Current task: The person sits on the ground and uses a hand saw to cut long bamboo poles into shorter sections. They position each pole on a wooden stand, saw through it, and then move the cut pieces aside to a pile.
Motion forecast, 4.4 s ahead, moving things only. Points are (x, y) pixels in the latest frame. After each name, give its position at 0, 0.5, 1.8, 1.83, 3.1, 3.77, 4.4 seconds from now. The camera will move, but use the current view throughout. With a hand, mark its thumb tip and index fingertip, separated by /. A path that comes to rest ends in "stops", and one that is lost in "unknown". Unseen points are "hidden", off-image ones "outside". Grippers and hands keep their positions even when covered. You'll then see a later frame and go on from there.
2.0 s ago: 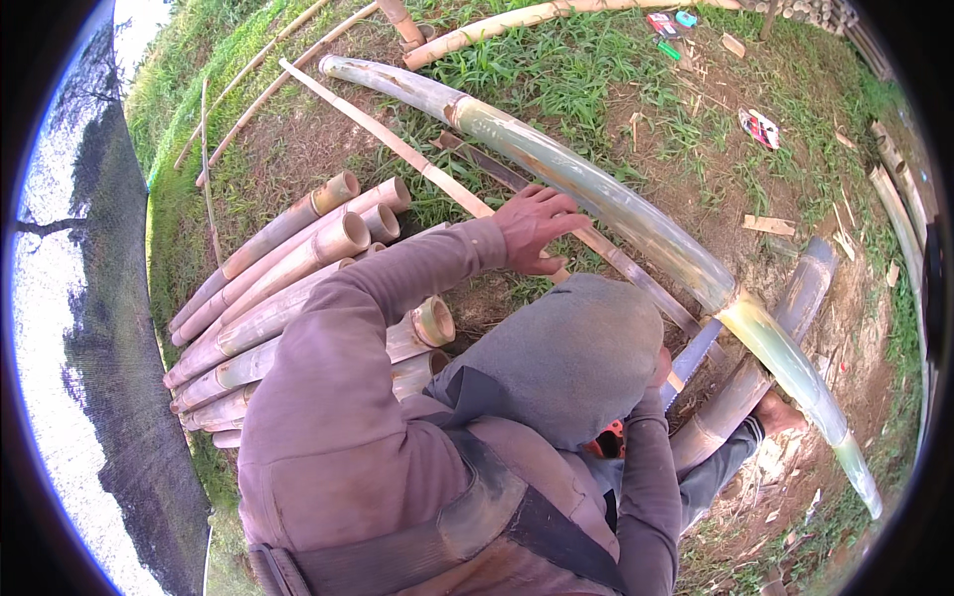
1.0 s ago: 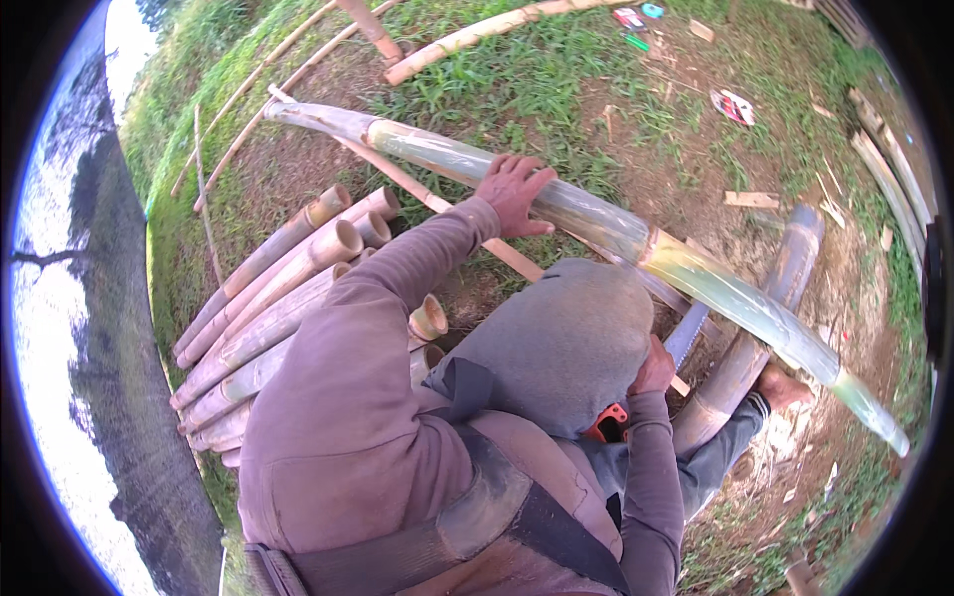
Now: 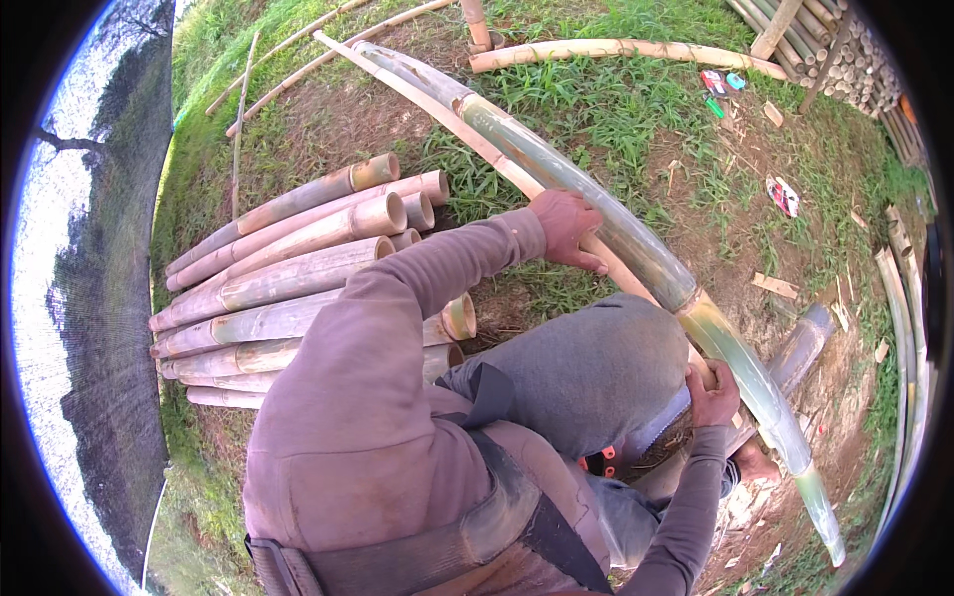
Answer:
long green bamboo pole: (619, 226) (619, 226) (736, 352) (737, 355) (731, 365) (726, 348) (718, 342)
long thin bamboo strip: (525, 182) (556, 205) (659, 268) (661, 269) (671, 261) stops
hand saw with orange handle: (656, 425) (656, 425) (681, 434) (676, 433) (678, 474) (713, 592) (717, 572)
left hand: (599, 270)/(583, 230) (644, 312)/(634, 272) (672, 302)/(689, 285) (671, 301)/(688, 284) (669, 283)/(685, 268) stops
right hand: (689, 370)/(707, 368) (722, 412)/(740, 405) (599, 452)/(611, 446) (591, 451)/(601, 445) (576, 476)/(596, 470) (621, 577)/(639, 576) (631, 565)/(648, 565)

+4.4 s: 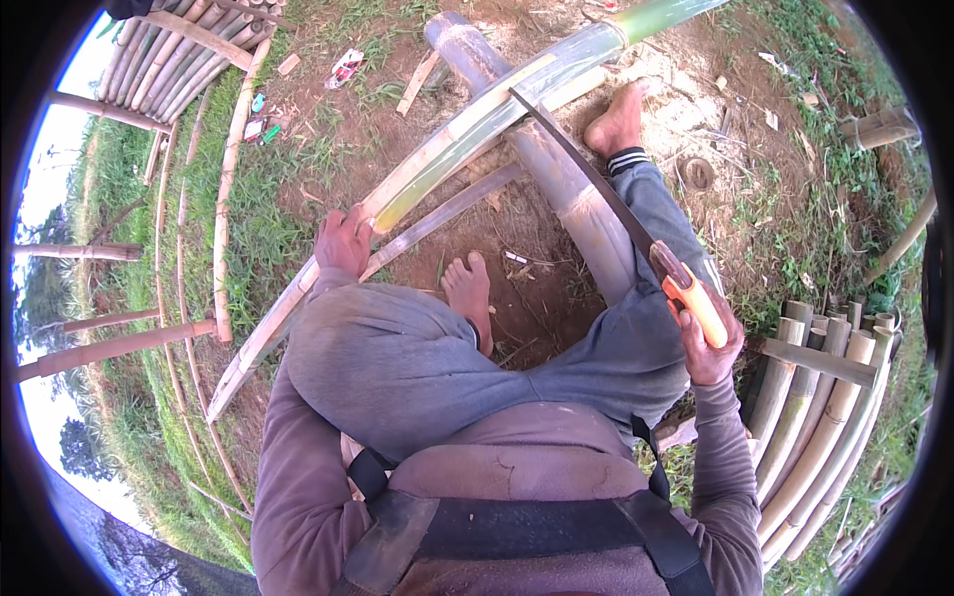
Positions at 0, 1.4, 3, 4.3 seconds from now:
long thin bamboo strip: (362, 213) (420, 281) (394, 276) (394, 276)
hand saw with orange handle: (634, 231) (708, 250) (545, 177) (543, 165)
left hand: (369, 229)/(360, 207) (380, 281)/(366, 249) (396, 241)/(377, 197) (395, 238)/(380, 196)
right hand: (683, 312)/(696, 283) (750, 345)/(749, 317) (591, 244)/(605, 231) (587, 226)/(600, 232)

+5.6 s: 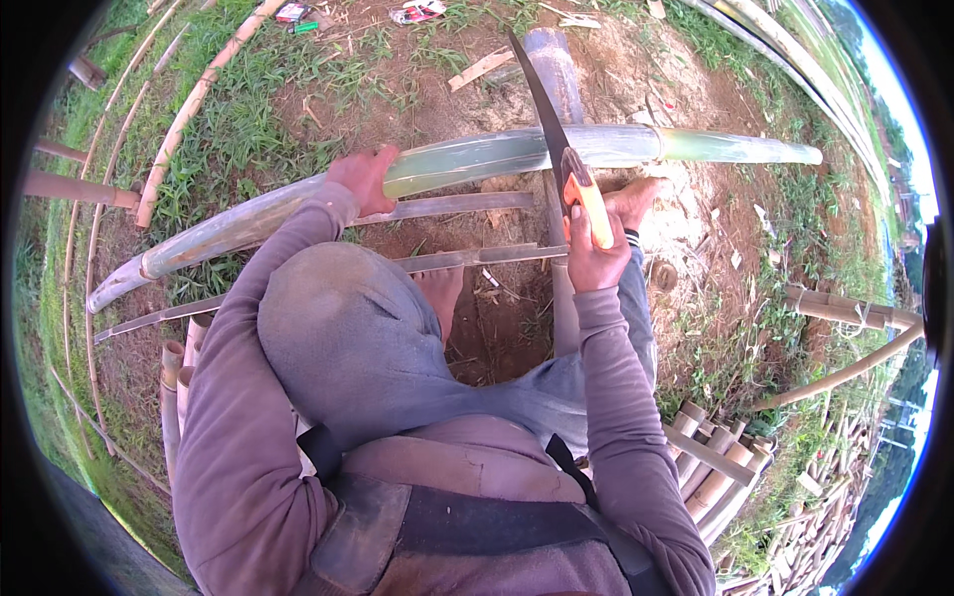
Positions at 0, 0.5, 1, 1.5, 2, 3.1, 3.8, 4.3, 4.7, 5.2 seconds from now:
hand saw with orange handle: (559, 149) (559, 143) (560, 147) (565, 180) (578, 238) (562, 125) (572, 185) (559, 165) (562, 157) (567, 201)
right hand: (576, 221)/(582, 227) (579, 213)/(583, 225) (583, 213)/(585, 220) (586, 245)/(588, 249) (594, 296)/(596, 299) (568, 175)/(585, 181) (581, 249)/(590, 248) (584, 231)/(587, 235) (588, 222)/(593, 225) (593, 264)/(595, 266)

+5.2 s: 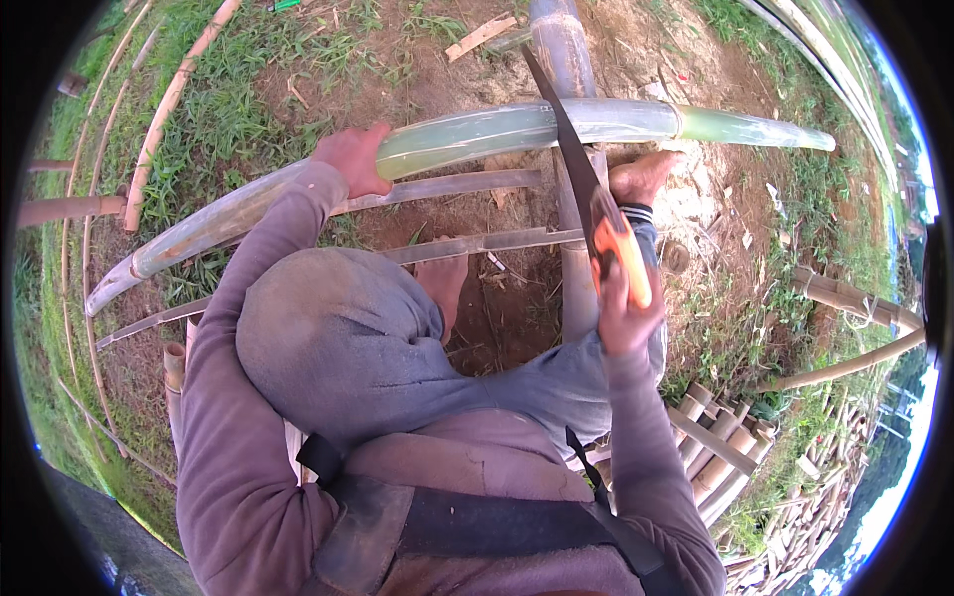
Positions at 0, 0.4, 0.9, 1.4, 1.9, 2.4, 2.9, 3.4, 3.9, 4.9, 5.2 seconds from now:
hand saw with orange handle: (584, 182) (601, 247) (593, 223) (573, 126) (574, 129) (575, 119) (575, 136) (587, 186) (601, 250) (595, 220) (570, 125)
right hand: (612, 252)/(613, 254) (628, 326)/(629, 320) (617, 306)/(619, 302) (593, 162)/(602, 167) (609, 177)/(613, 177) (609, 156)/(613, 164) (611, 185)/(613, 189) (619, 255)/(622, 252) (628, 331)/(629, 320) (628, 291)/(627, 286) (592, 174)/(595, 177)

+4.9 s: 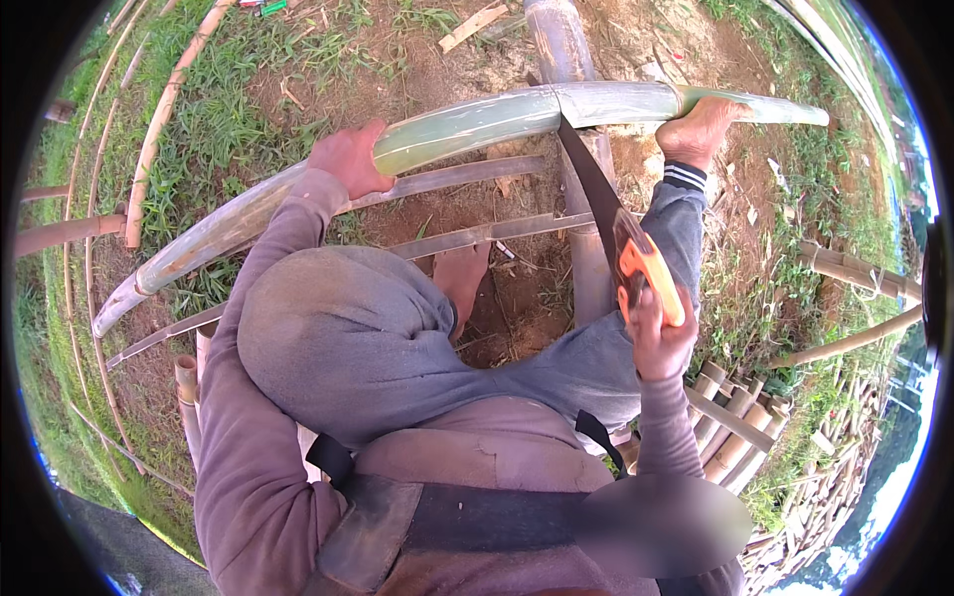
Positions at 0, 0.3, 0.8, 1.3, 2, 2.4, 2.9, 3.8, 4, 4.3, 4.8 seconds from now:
long green bamboo pole: (417, 139) (426, 135) (427, 135) (423, 134) (410, 131) (392, 142) (336, 153) (227, 223) (236, 219) (192, 300) (203, 458)
shorter green bamboo section: hidden hidden hidden hidden hidden (664, 114) (664, 114) (664, 114) (664, 114) (664, 121) (663, 136)
hand saw with orange handle: (608, 209) (582, 117) (588, 154) (613, 196) (606, 106) (617, 183) (558, 188) (505, 266) stops
left hand: (389, 180)/(382, 131) (396, 176)/(392, 124) (394, 177)/(391, 123) (391, 175)/(386, 121) (387, 171)/(382, 114) (386, 176)/(380, 122) (350, 188)/(338, 128) (161, 261)/(178, 224) (173, 265)/(197, 233) (163, 348)/(172, 334) (186, 453)/(152, 465)
right hand: (644, 280)/(642, 275) (603, 163)/(606, 166) (617, 209)/(618, 208) (632, 248)/(630, 243) (586, 152)/(599, 153) (598, 231)/(608, 229) (552, 218)/(581, 189) (695, 30)/(648, 23) outside outside (172, 313)/(192, 306)

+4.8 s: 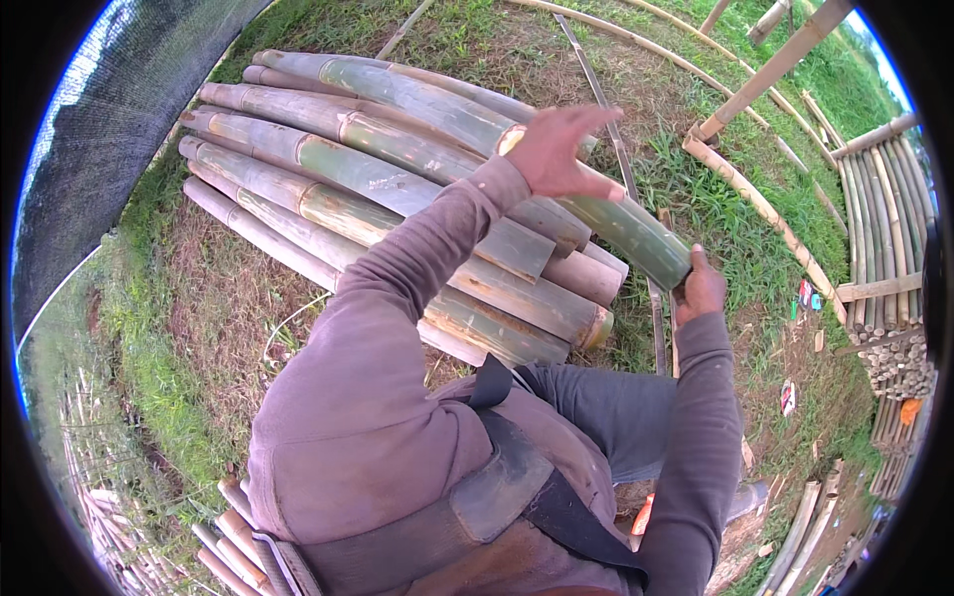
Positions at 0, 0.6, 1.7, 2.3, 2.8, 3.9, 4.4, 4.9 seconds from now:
long green bamboo pole: (499, 137) (434, 89) hidden hidden hidden hidden hidden hidden
shorter green bamboo section: (692, 556) (690, 558) (682, 565) (703, 534) (701, 522) (697, 528) (697, 521) (698, 519)
hand saw with orange handle: (642, 519) (642, 519) (685, 502) (689, 507) (606, 560) (690, 532) (686, 530) (659, 540)
left hand: (592, 181)/(588, 111) (529, 147)/(523, 112) (696, 509)/(723, 506) (731, 447)/(759, 449) (716, 429)/(745, 427) (710, 448)/(736, 443) (710, 448)/(734, 443) (710, 453)/(730, 449)
right hand: (695, 240)/(679, 248) (744, 481)/(737, 484) (626, 484)/(647, 488) (643, 487)/(662, 491) (560, 577)/(569, 587) (646, 553)/(651, 557) (654, 555)/(658, 554) (631, 571)/(631, 569)

